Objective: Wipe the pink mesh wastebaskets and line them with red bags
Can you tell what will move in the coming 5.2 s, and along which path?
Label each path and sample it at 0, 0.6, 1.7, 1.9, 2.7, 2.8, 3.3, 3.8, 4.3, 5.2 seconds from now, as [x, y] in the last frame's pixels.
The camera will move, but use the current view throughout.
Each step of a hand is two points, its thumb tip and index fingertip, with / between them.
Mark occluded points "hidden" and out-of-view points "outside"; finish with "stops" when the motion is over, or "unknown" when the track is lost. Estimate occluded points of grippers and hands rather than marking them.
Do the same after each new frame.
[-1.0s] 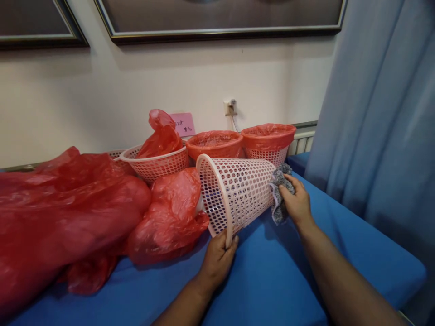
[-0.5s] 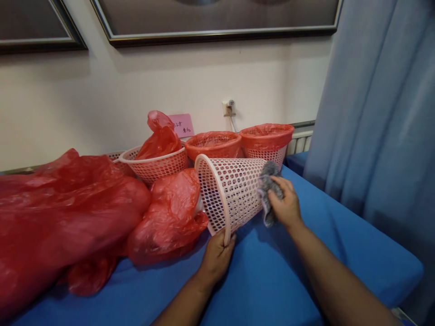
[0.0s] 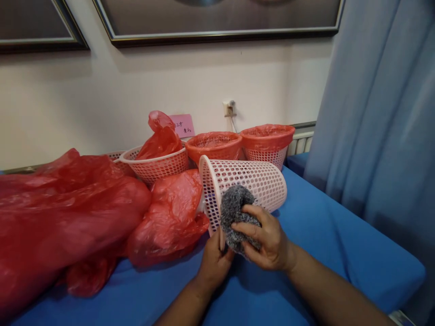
gray cleaning cloth: [239, 217] [243, 216] [272, 194] [242, 211] [246, 215] [261, 201] [244, 215] [283, 193] [275, 193] [283, 194]
left hand: [238, 241]/[239, 227] [241, 244]/[248, 229] [244, 249]/[247, 243] [239, 247]/[247, 240] [236, 238]/[241, 225] [237, 240]/[241, 226] [241, 245]/[246, 238] [239, 246]/[244, 240] [239, 244]/[248, 234] [244, 249]/[248, 242]
right hand: [245, 241]/[233, 228] [251, 233]/[241, 216] [269, 194]/[274, 176] [247, 231]/[239, 210] [257, 225]/[245, 212] [267, 204]/[261, 190] [248, 241]/[237, 224] [281, 186]/[283, 176] [277, 192]/[277, 179] [281, 188]/[282, 176]

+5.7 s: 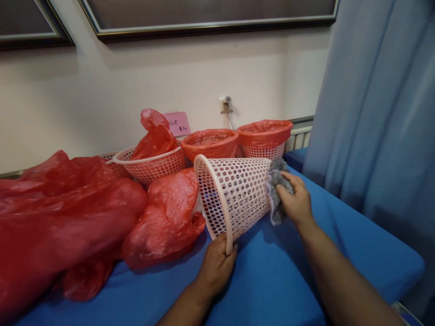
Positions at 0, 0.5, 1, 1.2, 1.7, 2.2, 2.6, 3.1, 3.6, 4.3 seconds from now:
gray cleaning cloth: [277, 189] [244, 216] [267, 194] [248, 215] [283, 190] [240, 213] [271, 193] [262, 201] [254, 195] [259, 197]
left hand: [238, 244]/[247, 232] [238, 243]/[243, 227] [243, 260]/[252, 240] [246, 252]/[252, 241] [245, 255]/[250, 237] [236, 255]/[249, 235] [236, 250]/[251, 229] [237, 240]/[242, 228] [241, 249]/[249, 229] [239, 251]/[256, 230]
right hand: [278, 187]/[278, 175] [252, 235]/[237, 223] [271, 199]/[268, 183] [255, 240]/[243, 224] [278, 180]/[286, 170] [254, 235]/[233, 225] [273, 200]/[268, 176] [265, 206]/[258, 188] [258, 214]/[250, 194] [269, 207]/[259, 189]

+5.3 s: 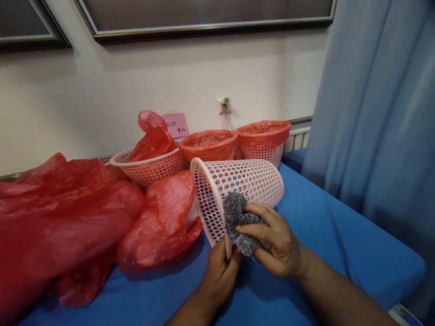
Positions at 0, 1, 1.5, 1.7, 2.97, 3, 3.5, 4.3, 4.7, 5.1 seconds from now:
gray cleaning cloth: [243, 223] [281, 193] [245, 216] [277, 197] [249, 208] [257, 204] [249, 221] [252, 218] [284, 192] [250, 222]
left hand: [242, 249]/[244, 228] [238, 256]/[254, 229] [236, 245]/[239, 228] [241, 254]/[248, 236] [239, 250]/[252, 230] [239, 250]/[251, 230] [244, 256]/[255, 233] [245, 260]/[256, 243] [246, 259]/[255, 238] [248, 261]/[259, 238]
right hand: [257, 242]/[240, 227] [277, 192]/[275, 177] [261, 227]/[245, 211] [273, 196]/[271, 180] [261, 225]/[249, 206] [264, 215]/[255, 196] [261, 241]/[244, 228] [263, 238]/[247, 221] [280, 191]/[280, 177] [263, 247]/[244, 232]

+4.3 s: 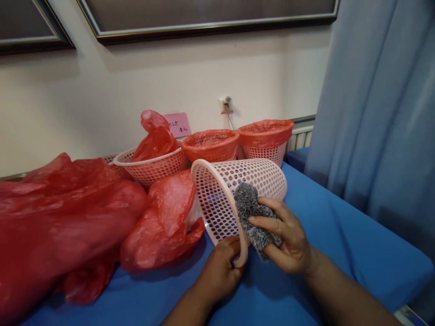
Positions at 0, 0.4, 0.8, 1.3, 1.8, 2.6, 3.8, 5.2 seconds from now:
gray cleaning cloth: [255, 217] [286, 192] [252, 222] [267, 201] [247, 226] [251, 226] [285, 196] [267, 199]
left hand: [247, 260]/[258, 242] [249, 258]/[257, 238] [251, 260]/[261, 238] [248, 258]/[259, 235] [239, 248]/[245, 235] [250, 258]/[251, 232] [249, 257]/[257, 233] [229, 239]/[232, 226]
right hand: [266, 238]/[250, 221] [282, 190]/[282, 176] [266, 247]/[247, 231] [277, 206]/[270, 187] [266, 236]/[248, 222] [268, 246]/[247, 234] [282, 193]/[280, 179] [271, 206]/[264, 189]

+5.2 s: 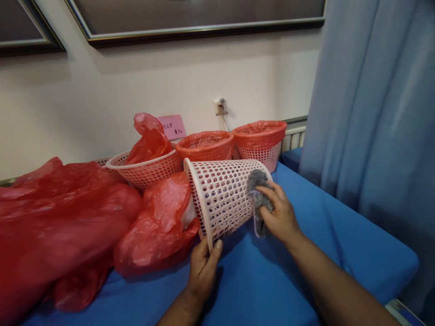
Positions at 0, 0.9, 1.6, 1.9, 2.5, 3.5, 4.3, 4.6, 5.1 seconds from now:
unlined pink mesh wastebasket: [227, 195] [225, 195] [226, 196] [225, 196] [227, 198] [233, 207] [230, 197] [230, 198] [230, 204]
gray cleaning cloth: [260, 200] [257, 201] [249, 206] [263, 199] [260, 206] [294, 210] [285, 230] [287, 235] [295, 217]
left hand: [222, 241]/[226, 227] [231, 246]/[235, 230] [234, 250]/[239, 231] [224, 242]/[228, 228] [230, 247]/[236, 232] [236, 195]/[241, 180] [240, 187]/[241, 177] [239, 189]/[240, 179] [235, 203]/[238, 188]
right hand: [263, 206]/[256, 190] [258, 211]/[253, 193] [256, 221]/[246, 203] [265, 204]/[260, 188] [261, 210]/[257, 192] [297, 196]/[296, 188] [283, 212]/[279, 199] [282, 216]/[277, 206] [296, 206]/[298, 192]

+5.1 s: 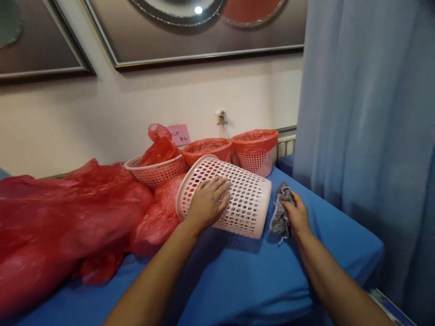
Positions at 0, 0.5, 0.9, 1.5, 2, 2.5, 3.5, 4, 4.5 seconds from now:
unlined pink mesh wastebasket: [225, 197] [234, 205] [242, 198] [238, 189] [237, 189] [231, 188] stops
gray cleaning cloth: [281, 211] [294, 221] [302, 227] [290, 222] [268, 233] [280, 224] [258, 212] [248, 228] [259, 226]
left hand: [229, 196]/[232, 185] [226, 211]/[232, 195] [237, 198]/[243, 183] [251, 205]/[254, 184] [248, 203]/[251, 186] [244, 219]/[243, 188] [239, 215]/[238, 189] stops
right hand: [282, 201]/[285, 190] [293, 211]/[293, 201] [303, 221]/[305, 212] [291, 210]/[293, 200] [273, 237]/[266, 221] [281, 230]/[275, 213] [264, 228]/[258, 210] [254, 243]/[243, 226] [268, 236]/[257, 226]

